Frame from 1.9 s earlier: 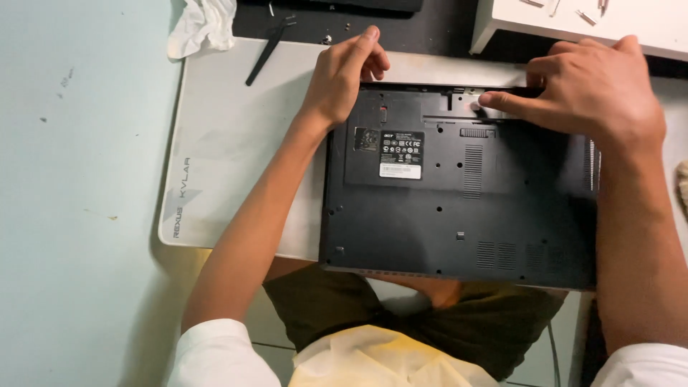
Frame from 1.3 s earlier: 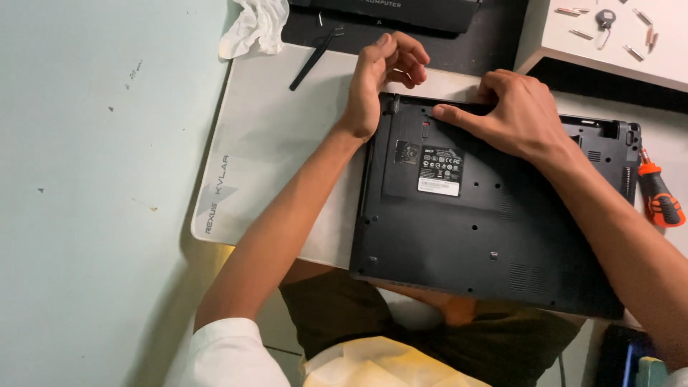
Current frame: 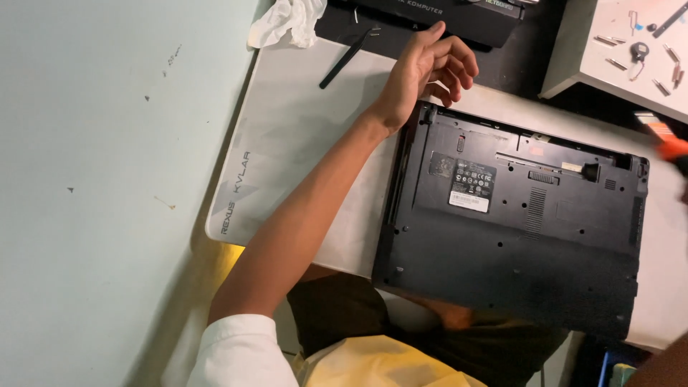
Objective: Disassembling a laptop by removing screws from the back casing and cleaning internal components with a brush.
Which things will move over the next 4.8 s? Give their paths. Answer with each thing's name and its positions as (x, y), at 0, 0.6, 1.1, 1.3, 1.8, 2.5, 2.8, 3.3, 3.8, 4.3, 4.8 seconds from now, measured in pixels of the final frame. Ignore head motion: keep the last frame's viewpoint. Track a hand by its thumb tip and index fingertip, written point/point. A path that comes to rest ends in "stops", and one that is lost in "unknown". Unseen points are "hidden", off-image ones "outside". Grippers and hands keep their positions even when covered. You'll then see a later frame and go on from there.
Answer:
orange and black screwdriver: (669, 143) (445, 99) (407, 109) (417, 110) (417, 78) (416, 77) (417, 85) (419, 96) (458, 94) (428, 85) (409, 75)
left hand: (437, 32)/(470, 79) (423, 29)/(469, 74) (403, 19)/(451, 65) (406, 21)/(453, 59) (391, 11)/(446, 47) (384, 4)/(439, 32) (388, 1)/(439, 32) (382, 5)/(433, 37) outside/(435, 28) outside/(437, 25) (380, 0)/(432, 35)
right hand: (613, 189)/(614, 160) (452, 115)/(454, 89) (417, 108)/(444, 106) (436, 124)/(424, 104) (422, 100)/(444, 83) (428, 93)/(439, 90) (423, 76)/(451, 79) (470, 88)/(444, 86) (459, 83)/(453, 77) (441, 92)/(443, 85) (419, 84)/(412, 81)

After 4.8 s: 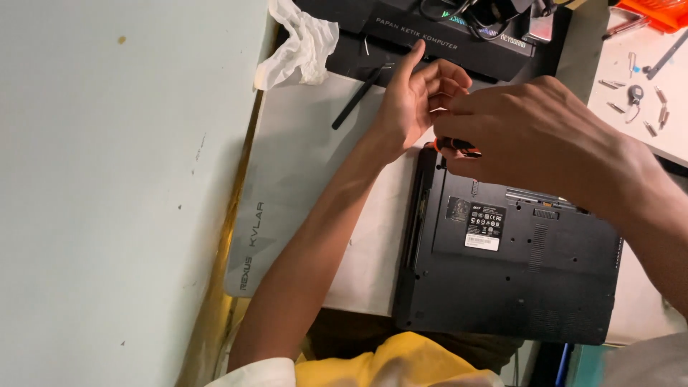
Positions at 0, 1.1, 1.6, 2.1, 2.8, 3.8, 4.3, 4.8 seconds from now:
orange and black screwdriver: (456, 146) (437, 153) hidden hidden (451, 122) (476, 145) (473, 128) (472, 125)
left hand: (416, 46)/(466, 84) (417, 56)/(461, 92) (420, 58)/(458, 90) (426, 60)/(467, 92) (433, 62)/(459, 95) (450, 65)/(486, 91) (412, 47)/(451, 70) (386, 58)/(393, 85)
right hand: (458, 146)/(450, 139) (458, 148)/(484, 155) (457, 152)/(468, 157) (459, 134)/(470, 145) (436, 115)/(451, 111) (495, 162)/(477, 131) (461, 119)/(486, 99) (458, 115)/(488, 107)

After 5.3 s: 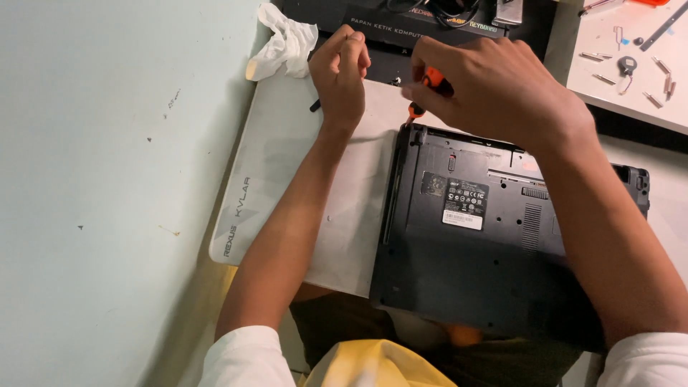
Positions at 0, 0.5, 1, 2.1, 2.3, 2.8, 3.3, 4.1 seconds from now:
orange and black screwdriver: (426, 90) (448, 80) (473, 38) (679, 171) (682, 234) (643, 256) stops
black laptop bottom cover: (501, 235) (501, 235) (501, 235) (501, 235) (501, 235) (501, 235) (489, 230) (484, 217)
left hand: (356, 43)/(361, 69) (370, 42)/(371, 71) (409, 79)/(406, 63) (400, 81)/(396, 84) (393, 68)/(400, 77) (396, 69)/(404, 81) (439, 118)/(430, 126) (442, 113)/(430, 119)
right hand: (410, 102)/(428, 72) (438, 86)/(446, 60) (459, 44)/(472, 19) (684, 178)/(685, 183) (668, 245)/(686, 254) (540, 221)/(555, 197) (509, 194)/(537, 185) (607, 236)/(627, 222)

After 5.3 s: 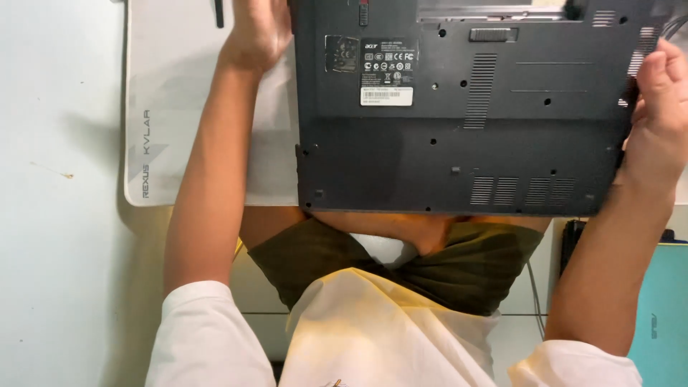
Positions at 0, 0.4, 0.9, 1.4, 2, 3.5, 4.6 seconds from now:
black laptop bottom cover: (468, 91) (476, 26) outside outside outside outside outside
blue-handled paintbrush: outside outside outside outside outside (568, 9) (560, 85)
right hand: (656, 61)/(637, 50) (678, 65)/(641, 38) outside/(639, 64) outside (643, 127)/(659, 111) outside outside

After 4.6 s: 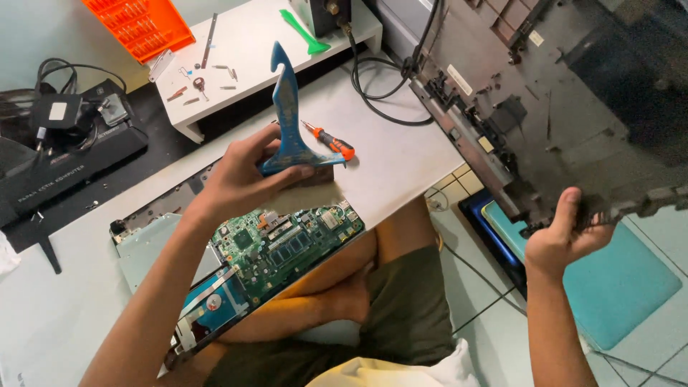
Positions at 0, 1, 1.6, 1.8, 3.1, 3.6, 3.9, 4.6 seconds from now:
black laptop bottom cover: (559, 108) (527, 114) (491, 92) (496, 93) (464, 119) (474, 112) (399, 140) (540, 122)
blue-handled paintbrush: (296, 153) (298, 154) (281, 159) (268, 160) (233, 161) (231, 165) (259, 160) (306, 160)
left hand: (307, 177)/(305, 150) (308, 172)/(302, 147) (295, 176)/(286, 157) (283, 178)/(275, 158) (249, 175)/(235, 156) (254, 183)/(239, 163) (277, 179)/(268, 157) (323, 176)/(317, 150)
right hand: (574, 193)/(582, 184) (567, 198)/(587, 202) (512, 152)/(517, 148) (513, 160)/(527, 148) (513, 166)/(534, 138) (525, 162)/(549, 149) (480, 166)/(502, 169) (613, 195)/(641, 192)

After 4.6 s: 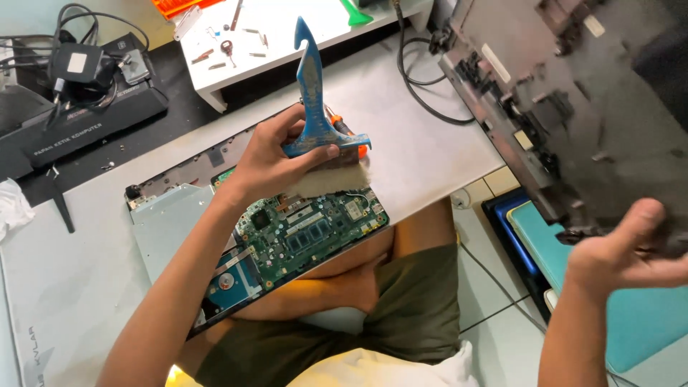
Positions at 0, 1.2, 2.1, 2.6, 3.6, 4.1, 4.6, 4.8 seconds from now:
black laptop bottom cover: (581, 118) (500, 118) (500, 118) (500, 118) (500, 118) (500, 118) hidden hidden
blue-handled paintbrush: (320, 138) (278, 122) (236, 140) (170, 146) (277, 124) (259, 114) (243, 130) (251, 105)
left hand: (337, 157)/(333, 128) (297, 133)/(273, 105) (152, 158)/(153, 164) (134, 154)/(136, 160) (137, 159)/(140, 169) (145, 162)/(150, 174) (175, 167)/(180, 177) (191, 181)/(196, 189)
right hand: (650, 207)/(684, 207) (356, 157)/(354, 96) (257, 151)/(237, 129) (196, 156)/(179, 133) (303, 130)/(287, 112) (279, 128)/(265, 103) (265, 133)/(240, 116) (264, 112)/(252, 93)

